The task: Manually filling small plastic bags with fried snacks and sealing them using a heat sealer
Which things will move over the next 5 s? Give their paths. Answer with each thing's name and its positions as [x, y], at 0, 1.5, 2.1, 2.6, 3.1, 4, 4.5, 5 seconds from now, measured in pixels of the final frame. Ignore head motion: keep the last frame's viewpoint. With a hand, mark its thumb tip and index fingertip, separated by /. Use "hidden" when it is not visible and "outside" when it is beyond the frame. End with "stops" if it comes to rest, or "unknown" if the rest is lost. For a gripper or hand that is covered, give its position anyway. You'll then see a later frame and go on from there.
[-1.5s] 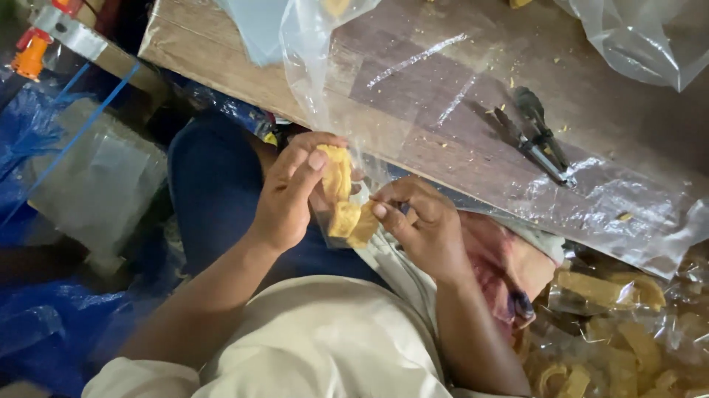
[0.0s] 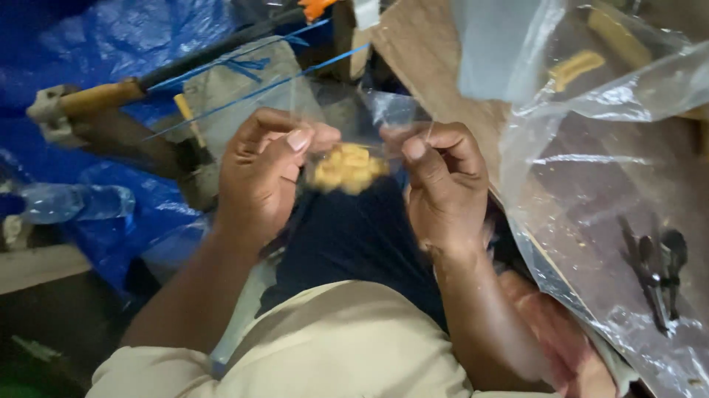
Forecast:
small clear plastic snack bag: [348, 160] [264, 118] [260, 115] [259, 114] [263, 116] [434, 239] [567, 297] hidden
left hand: [300, 133]/[300, 127] [197, 105]/[180, 97] [193, 97]/[174, 89] [190, 93]/[171, 87] [192, 96]/[176, 96] [436, 221]/[435, 216] [525, 266]/[534, 258] [529, 360]/[539, 338]
right hand: [413, 142]/[422, 146] [294, 43]/[310, 42] [297, 43]/[314, 40] [298, 41]/[315, 39] [297, 45]/[316, 45] [446, 223]/[459, 200] [593, 313]/[578, 264] outside

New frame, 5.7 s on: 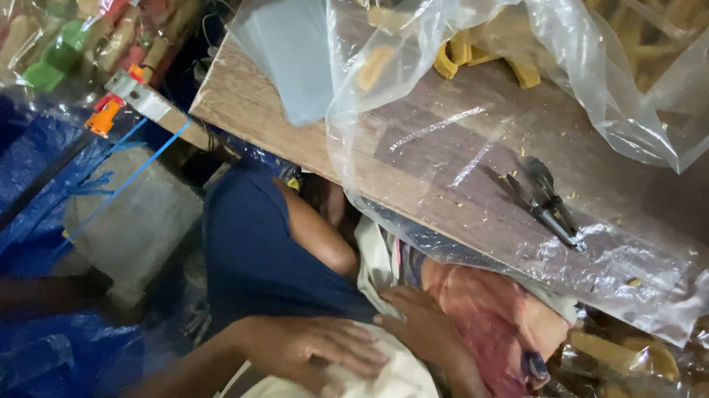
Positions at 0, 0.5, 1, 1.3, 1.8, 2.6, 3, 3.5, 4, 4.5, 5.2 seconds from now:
small clear plastic snack bag: hidden hidden [311, 74] [317, 77] [318, 86] [364, 242] [394, 258] [348, 271] [322, 242] stops
black and metal tongs: [545, 205] [545, 205] [552, 208] [560, 207] [567, 213] [446, 234] [463, 249] [471, 203] hidden hidden hidden
left hand: [333, 391]/[374, 368] [295, 272]/[316, 259] [313, 98]/[312, 90] [320, 90]/[313, 87] [308, 69]/[302, 79] [366, 232]/[373, 215] [388, 252]/[394, 250] [345, 238]/[353, 242] [315, 213]/[321, 219] [316, 209]/[324, 214] [310, 213]/[316, 216]
right hand: [382, 321]/[384, 296] [579, 252]/[589, 239] [551, 239]/[574, 218] [548, 236]/[577, 213] [555, 244]/[571, 223] [394, 249]/[417, 224] [418, 260]/[438, 238] [448, 223]/[452, 226] [512, 1]/outside [500, 22]/[515, 40] [399, 82]/[414, 68]

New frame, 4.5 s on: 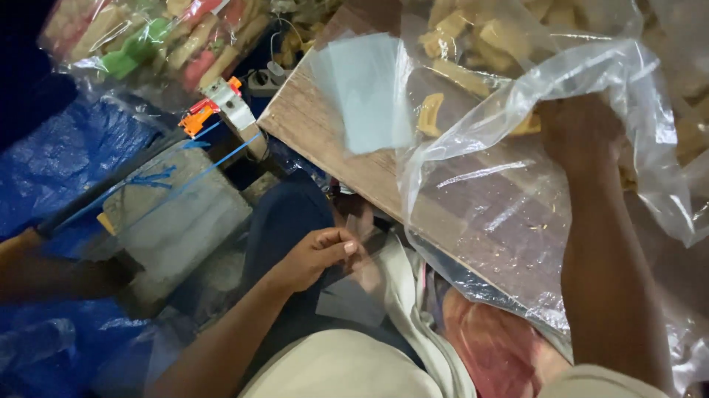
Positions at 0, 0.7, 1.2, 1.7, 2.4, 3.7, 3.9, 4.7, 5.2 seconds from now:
small clear plastic snack bag: [354, 276] [350, 278] [353, 286] [361, 293] [380, 292] [370, 291] [365, 280] [358, 272] [319, 287]
black and metal tongs: hidden hidden [652, 246] [621, 263] [570, 290] [520, 238] [516, 229] [527, 280] [515, 278]
yellow fried snack strip: hidden hidden hidden hidden [495, 184] [495, 184] [495, 184] [515, 218] [498, 219]
left hand: [353, 247]/[359, 252] [342, 248]/[347, 250] [338, 251]/[347, 252] [347, 258]/[356, 258] [364, 264]/[374, 267] [354, 270]/[365, 280] [348, 271]/[360, 276] [320, 276]/[328, 262] [289, 286]/[293, 270]
right hand: [544, 98]/[553, 114] [444, 137]/[458, 125] [661, 266]/[658, 259] [660, 212]/[665, 209] [561, 315]/[580, 284] [514, 255]/[531, 245] [512, 248]/[529, 236] [525, 300]/[536, 279] [520, 303]/[528, 282]

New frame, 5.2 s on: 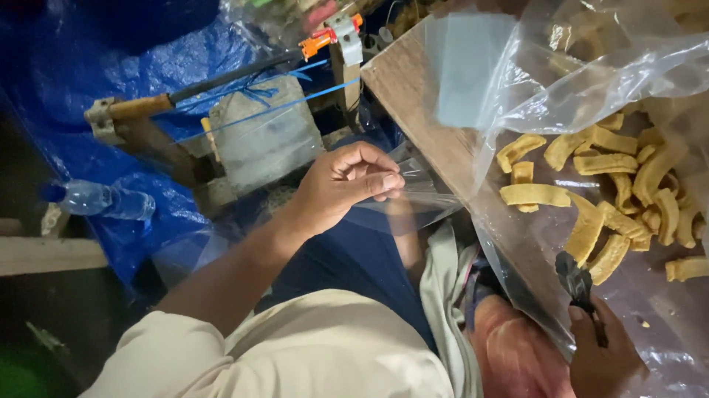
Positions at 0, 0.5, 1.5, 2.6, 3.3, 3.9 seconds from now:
small clear plastic snack bag: [412, 197] [442, 214] [521, 249] [519, 234] [487, 282] [483, 250]
black and metal tongs: [580, 292] [580, 310] outside [678, 312] [571, 284] [623, 307]
yellow fried snack strip: [585, 229] [577, 241] [564, 301] [515, 229] [473, 284] [478, 254]
left hand: [388, 184]/[394, 174] [416, 205]/[423, 190] [495, 237]/[502, 223] [489, 225]/[500, 215] [483, 282]/[500, 262] [469, 276]/[474, 265]
right hand: [576, 318]/[594, 301] [580, 340]/[593, 322] outside [683, 362]/[697, 304] [517, 288]/[539, 288] [611, 320]/[632, 319]

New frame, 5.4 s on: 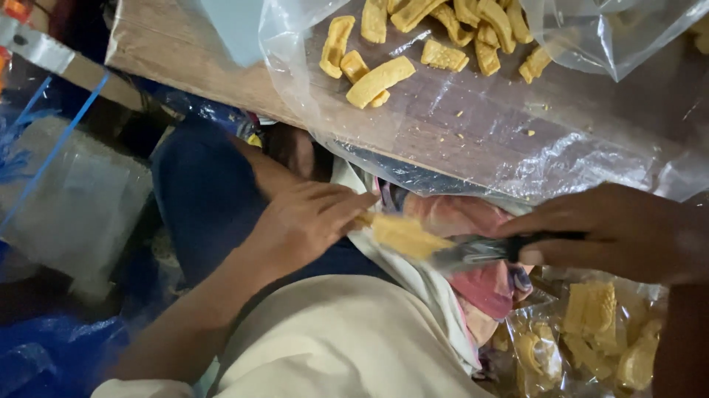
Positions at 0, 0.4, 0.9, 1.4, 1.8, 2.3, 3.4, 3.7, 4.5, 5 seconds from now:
small clear plastic snack bag: [371, 221] [357, 210] [340, 186] [366, 172] [386, 169] [391, 191] [403, 198] [402, 201] [389, 225] [357, 201]
black and metal tongs: [498, 248] [526, 139] [421, 76] [536, 143] [516, 138] [532, 158] [491, 194] [491, 196] [462, 230] [505, 135]
yellow fried snack strip: hidden [346, 202] [334, 181] hidden hidden hidden hidden hidden hidden hidden
yellow fried snack strip: [408, 235] [361, 220] [343, 196] [360, 168] [376, 166] [385, 199] [393, 212] [390, 214] hidden hidden
yellow fried snack strip: [380, 81] [380, 81] [382, 51] [482, 116] [444, 127] [424, 163] [392, 185] [390, 192] [382, 226] [369, 215]
left hand: [360, 225]/[370, 194] [338, 246]/[348, 204] [327, 230]/[327, 184] [332, 204]/[333, 160] [337, 203]/[348, 155] [340, 226]/[357, 180] [357, 236]/[372, 190] [355, 235]/[367, 191] [356, 242]/[373, 198] [330, 217]/[342, 181]
right hand: [535, 255]/[509, 244] [531, 165]/[523, 123] [437, 86]/[444, 85] [544, 162]/[562, 134] [571, 160]/[541, 126] [551, 231]/[544, 168] [520, 238]/[510, 181] [520, 238]/[512, 185] [484, 253]/[483, 225] [504, 161]/[514, 123]

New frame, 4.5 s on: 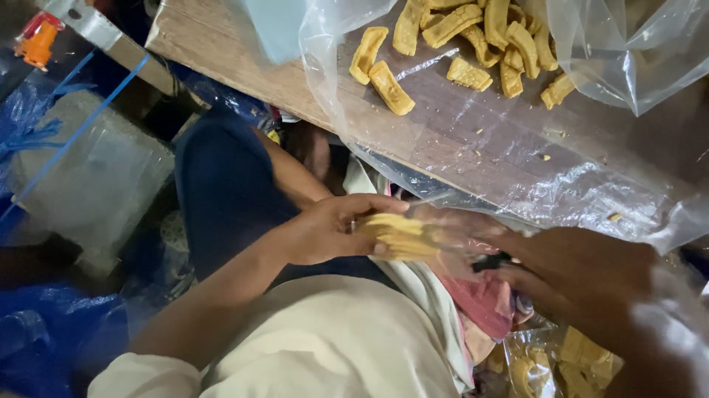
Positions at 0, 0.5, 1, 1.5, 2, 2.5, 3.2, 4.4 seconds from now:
small clear plastic snack bag: [412, 237] [382, 209] [343, 226] [222, 213] [24, 197] outside [11, 191] [6, 185]
black and metal tongs: [474, 252] [525, 165] [518, 152] stops
yellow fried snack strip: [401, 238] [387, 225] [355, 240] [234, 223] hidden hidden [42, 184] [35, 179]
left hand: [378, 250]/[399, 209] [355, 222]/[370, 188] [345, 215]/[346, 189] [183, 180]/[181, 169] outside outside outside outside
right hand: [508, 275]/[508, 248] [528, 189]/[541, 154] [368, 201]/[369, 196] [235, 169]/[241, 158] [53, 162]/[78, 147] [20, 171]/outside outside/[17, 102] outside/[26, 98]

